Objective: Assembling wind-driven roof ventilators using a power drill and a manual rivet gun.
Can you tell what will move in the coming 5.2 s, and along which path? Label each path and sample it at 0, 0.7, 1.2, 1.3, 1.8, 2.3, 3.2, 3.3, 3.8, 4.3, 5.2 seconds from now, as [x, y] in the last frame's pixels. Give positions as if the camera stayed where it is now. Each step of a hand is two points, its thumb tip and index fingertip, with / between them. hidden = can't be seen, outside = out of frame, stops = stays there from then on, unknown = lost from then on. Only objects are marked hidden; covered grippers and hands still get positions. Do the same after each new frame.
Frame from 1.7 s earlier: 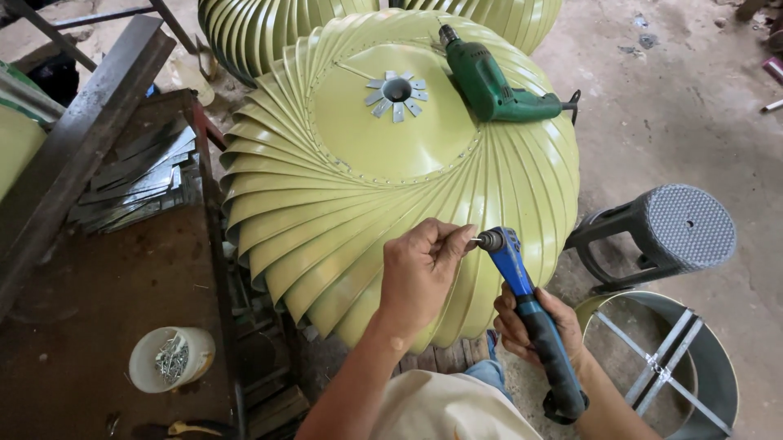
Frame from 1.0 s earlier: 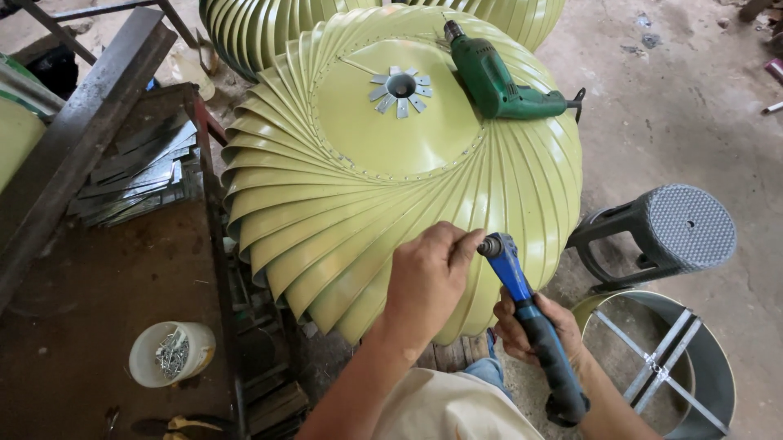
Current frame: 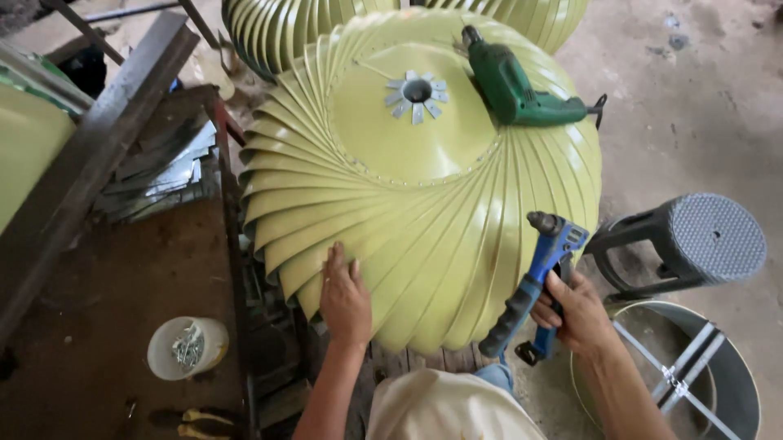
blue and black manual rivet gun: [538, 284] [517, 326] [517, 335] [515, 338] [514, 340] [514, 330] [530, 299] [533, 307] [523, 318] [522, 317] [506, 288]
small silver blind rivet: hidden [497, 250] hidden hidden hidden hidden hidden [516, 268] [546, 261] hidden hidden
left hand: [357, 263]/[340, 247] [490, 248]/[473, 254] [499, 252]/[476, 261] [496, 252]/[473, 261] [499, 259]/[469, 267] [505, 261]/[475, 271] [512, 299]/[496, 299] [512, 270]/[505, 260] [540, 253]/[539, 241] [530, 260]/[527, 253] [450, 215]/[474, 238]
right hand: [555, 277]/[548, 282] [535, 307]/[515, 312] [536, 315]/[510, 320] [533, 316]/[511, 319] [533, 320]/[525, 325] [535, 319]/[533, 322] [545, 306]/[517, 292] [537, 310]/[519, 300] [520, 321]/[491, 299] [515, 324]/[512, 317] [486, 324]/[493, 287]

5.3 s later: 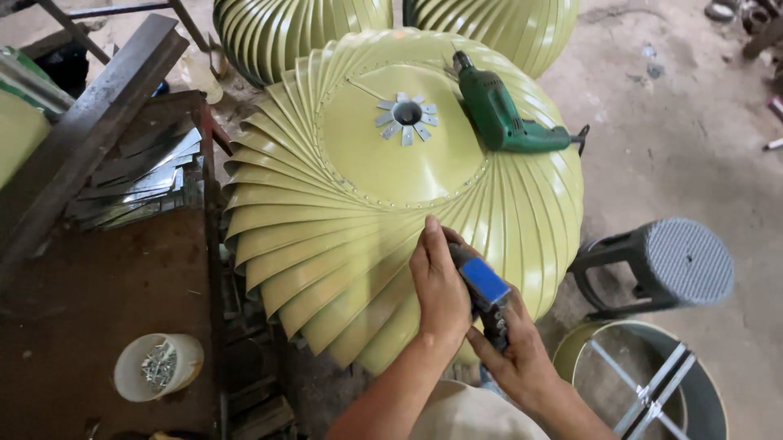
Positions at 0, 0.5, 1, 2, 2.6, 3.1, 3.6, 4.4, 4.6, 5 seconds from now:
blue and black manual rivet gun: [487, 299] [493, 155] [478, 148] [471, 149] [467, 155] [477, 152] [473, 155] [474, 152] [499, 177] [551, 298]
left hand: [429, 220]/[458, 244] [456, 191]/[465, 209] [469, 194]/[485, 210] [463, 194]/[475, 216] [461, 191]/[476, 212] [458, 192]/[476, 217] [475, 201]/[483, 219] [498, 221]/[481, 239] [427, 171]/[422, 168] [400, 119]/[390, 110]
right hand: [467, 329]/[481, 290] [479, 149]/[477, 140] [461, 135]/[460, 132] [466, 141]/[485, 137] [444, 162]/[455, 175] [461, 144]/[458, 158] [462, 164]/[492, 167] [451, 161]/[464, 167] [477, 188]/[483, 199] [530, 315]/[542, 330]

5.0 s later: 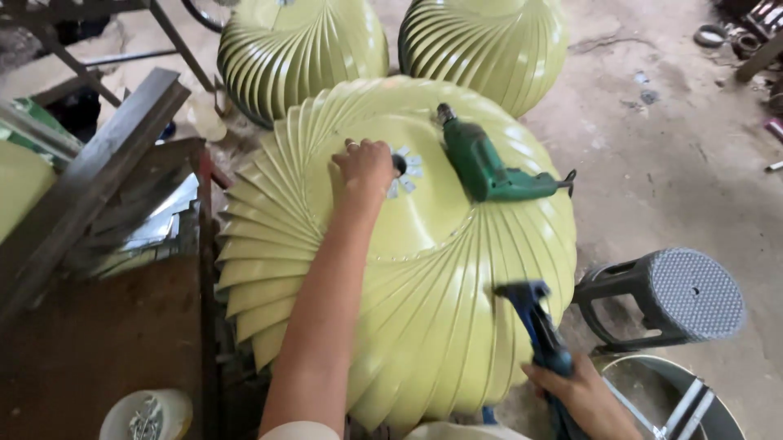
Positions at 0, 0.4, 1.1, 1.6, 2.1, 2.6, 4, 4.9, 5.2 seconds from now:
blue and black manual rivet gun: [549, 351] [584, 378] [559, 381] [562, 393] [561, 396] [561, 400] [553, 399] [549, 407] [550, 407]
right hand: [528, 369]/[541, 385] [566, 403]/[578, 399] [560, 438]/[545, 407] outside/[544, 426] [545, 426]/[556, 436] [548, 432]/[558, 435] [541, 431]/[552, 431] [539, 439]/[550, 433] outside/[547, 434]

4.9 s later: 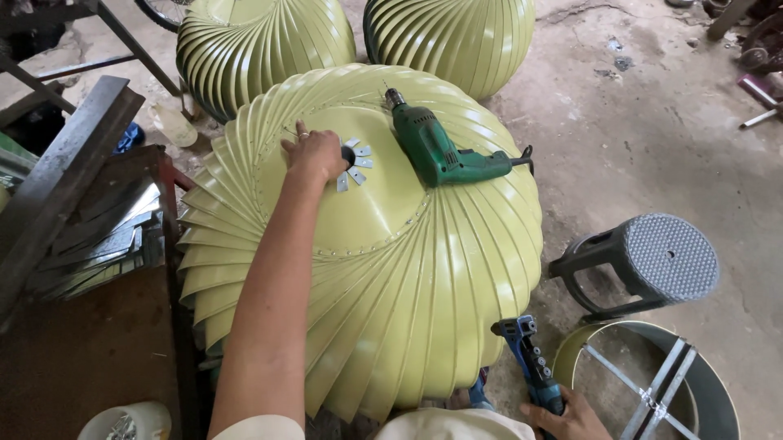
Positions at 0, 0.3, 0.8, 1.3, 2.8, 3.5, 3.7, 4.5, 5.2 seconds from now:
right hand: [527, 406]/[538, 398] [526, 408]/[535, 400] [524, 408]/[535, 406] [532, 427]/[517, 408] [524, 429]/[516, 412] [514, 408]/[524, 410] [513, 409]/[524, 411] [513, 409]/[527, 398] [514, 411]/[527, 404]

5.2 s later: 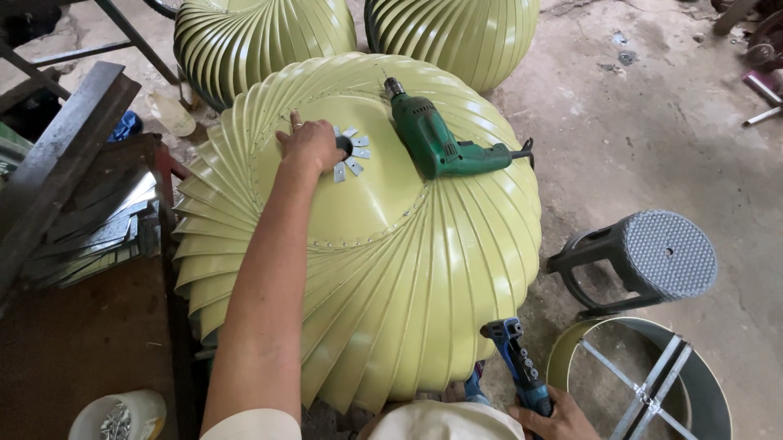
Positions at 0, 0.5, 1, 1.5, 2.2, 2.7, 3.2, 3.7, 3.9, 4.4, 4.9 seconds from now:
blue and black manual rivet gun: [524, 373] [526, 370] [389, 366] outside outside outside outside hidden hidden hidden hidden
green power drill: [431, 139] [431, 139] [431, 139] [431, 139] [431, 139] [425, 145] [443, 120] [495, 71] [467, 77] [444, 84] [447, 84]
left hand: [344, 154]/[324, 137] [313, 126]/[303, 127] [414, 377]/[390, 353] outside outside [246, 351]/[230, 349] [325, 136]/[320, 132] [372, 105]/[356, 104] stops
right hand: [511, 407]/[524, 400] [518, 405]/[530, 394] [438, 385]/[434, 361] outside/[334, 426] [390, 411]/[382, 390] [441, 193]/[454, 132] [446, 159]/[457, 88] [515, 92]/[526, 50] [474, 93]/[481, 66] [452, 100]/[459, 81] [455, 101]/[458, 79]

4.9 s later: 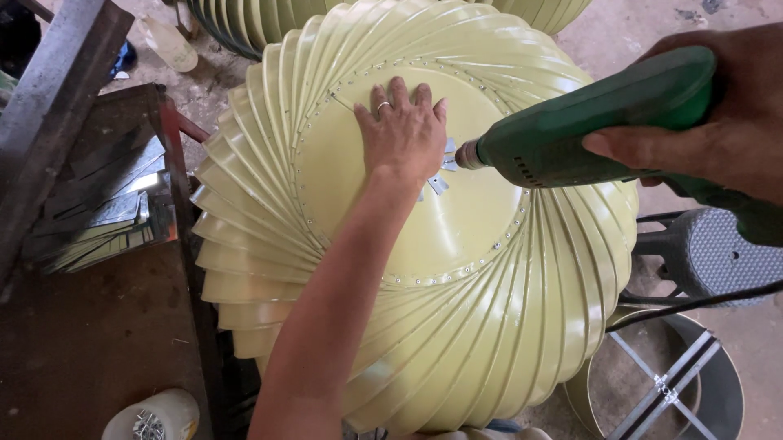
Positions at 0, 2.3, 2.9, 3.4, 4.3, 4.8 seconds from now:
green power drill: [606, 126] [452, 297] [381, 266] [394, 266] [404, 255] [427, 266]
left hand: [441, 104]/[417, 87] [485, 124]/[471, 76] [459, 160]/[486, 112] [455, 148]/[486, 113] [454, 149]/[484, 114] [471, 154]/[483, 110]
right hand: [603, 146]/[610, 110] [530, 225]/[573, 173] [501, 235]/[527, 162] [504, 243]/[506, 189] [504, 242]/[510, 191] [521, 247]/[509, 192]

